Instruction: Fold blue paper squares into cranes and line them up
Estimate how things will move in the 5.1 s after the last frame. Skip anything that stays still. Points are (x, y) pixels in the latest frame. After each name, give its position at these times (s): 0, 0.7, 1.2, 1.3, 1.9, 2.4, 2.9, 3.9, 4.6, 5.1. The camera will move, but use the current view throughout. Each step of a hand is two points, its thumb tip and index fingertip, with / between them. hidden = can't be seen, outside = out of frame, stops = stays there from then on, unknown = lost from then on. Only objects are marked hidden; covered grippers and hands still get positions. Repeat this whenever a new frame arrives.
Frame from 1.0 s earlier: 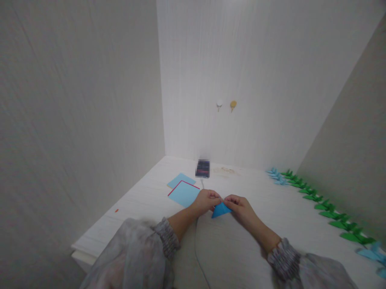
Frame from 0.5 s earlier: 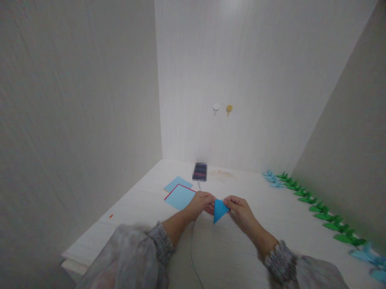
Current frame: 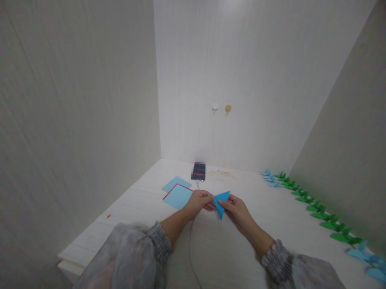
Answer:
left hand: (215, 198)/(215, 200) (218, 201)/(217, 203) (216, 195)/(214, 195) (217, 197)/(214, 194) (218, 196)/(214, 196) (218, 198)/(214, 196) (217, 197)/(212, 194) (221, 200)/(225, 204) (217, 195)/(219, 198) (218, 195)/(217, 199)
right hand: (221, 201)/(219, 199) (221, 201)/(220, 207) (220, 201)/(217, 200) (220, 201)/(217, 201) (216, 207)/(215, 198) (216, 207)/(216, 198) (219, 203)/(218, 195) (226, 205)/(216, 199) (222, 199)/(219, 194) (221, 199)/(221, 203)

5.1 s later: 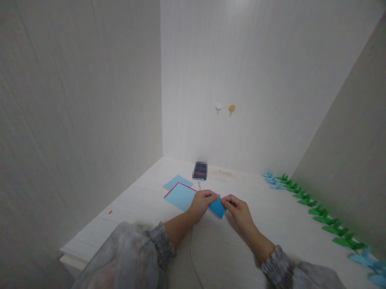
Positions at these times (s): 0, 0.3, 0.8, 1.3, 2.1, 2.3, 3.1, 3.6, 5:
blue folded paper: (217, 207) (219, 207) (220, 202) (220, 201) (220, 200) (223, 198) (220, 200) (220, 196) (216, 193)
left hand: (219, 195)/(219, 199) (221, 199)/(219, 200) (222, 201)/(218, 196) (223, 206)/(218, 197) (218, 195)/(218, 190) (219, 199)/(222, 194) (220, 203)/(217, 198) (221, 202)/(215, 198) (217, 194)/(212, 194)
right hand: (223, 200)/(222, 204) (224, 200)/(223, 204) (227, 198)/(226, 204) (226, 199)/(225, 205) (226, 199)/(225, 204) (229, 199)/(228, 203) (226, 201)/(225, 195) (225, 202)/(225, 203) (228, 197)/(225, 201)

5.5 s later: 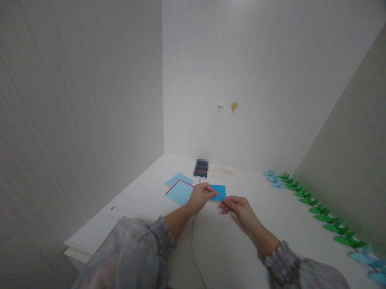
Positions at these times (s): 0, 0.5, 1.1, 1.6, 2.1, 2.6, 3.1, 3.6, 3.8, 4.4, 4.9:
blue folded paper: (218, 193) (218, 193) (221, 195) (221, 196) (222, 196) (217, 194) (218, 196) (217, 200) (218, 199) (221, 199) (220, 202)
left hand: (218, 193)/(213, 193) (218, 192)/(212, 192) (220, 195)/(213, 190) (221, 199)/(213, 187) (218, 195)/(213, 185) (218, 193)/(211, 186) (220, 196)/(216, 191) (220, 201)/(219, 194) (221, 200)/(219, 193) (223, 206)/(224, 195) (219, 205)/(223, 198)
right hand: (225, 198)/(222, 205) (225, 198)/(221, 205) (223, 200)/(223, 207) (223, 200)/(223, 207) (225, 200)/(225, 207) (222, 198)/(222, 206) (225, 204)/(220, 200) (223, 212)/(221, 202) (223, 209)/(221, 202) (227, 198)/(226, 202) (227, 205)/(224, 206)

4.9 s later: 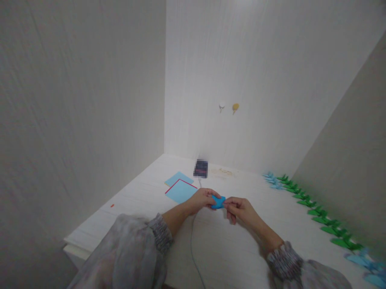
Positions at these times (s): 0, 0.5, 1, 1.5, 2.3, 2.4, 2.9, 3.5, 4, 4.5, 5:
left hand: (217, 205)/(221, 198) (220, 208)/(222, 197) (221, 207)/(222, 196) (221, 210)/(221, 197) (221, 209)/(217, 192) (221, 208)/(216, 191) (222, 211)/(218, 193) (222, 211)/(220, 193) (222, 209)/(220, 193) (224, 209)/(219, 194) (222, 212)/(220, 196)
right hand: (225, 205)/(222, 206) (225, 201)/(225, 204) (225, 200)/(227, 204) (223, 200)/(225, 204) (223, 201)/(228, 200) (223, 201)/(229, 200) (224, 201)/(231, 197) stops

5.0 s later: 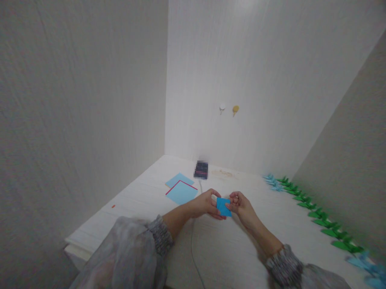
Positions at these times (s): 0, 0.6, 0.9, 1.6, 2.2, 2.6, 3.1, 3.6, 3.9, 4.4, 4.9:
blue folded paper: (224, 206) (218, 203) (220, 205) (221, 209) (226, 205) (225, 201) (226, 198) (220, 201) stops
left hand: (222, 214)/(220, 198) (223, 207)/(215, 194) (223, 210)/(216, 195) (224, 215)/(218, 198) (220, 215)/(218, 197) (220, 202)/(218, 199) (218, 194)/(219, 194) (219, 202)/(216, 189) stops
right hand: (226, 204)/(232, 198) (221, 204)/(225, 196) (223, 204)/(226, 196) (222, 203)/(223, 198) (227, 199)/(229, 195) (225, 199)/(226, 198) (229, 200)/(226, 199) (226, 208)/(221, 204) (226, 207)/(222, 206) stops

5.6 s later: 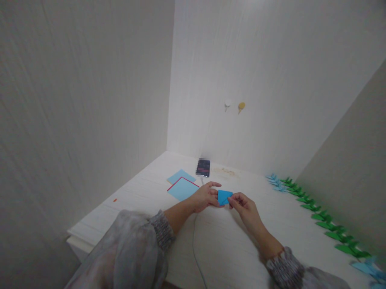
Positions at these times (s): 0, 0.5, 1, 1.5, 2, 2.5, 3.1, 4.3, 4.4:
blue folded paper: (225, 197) (224, 198) (224, 198) (222, 197) (221, 201) (220, 200) (221, 208) stops
left hand: (222, 207)/(221, 186) (223, 207)/(221, 187) (223, 195)/(223, 198) (222, 195)/(219, 193) (224, 202)/(221, 193) (223, 201)/(219, 193) (222, 214)/(225, 211) (219, 212)/(221, 213) (219, 212)/(221, 212)
right hand: (230, 198)/(230, 202) (228, 199)/(231, 202) (229, 199)/(228, 200) (225, 199)/(226, 200) (225, 200)/(227, 205) (224, 202)/(224, 205) (224, 206)/(224, 205) (226, 225)/(220, 224) (226, 225)/(220, 223)

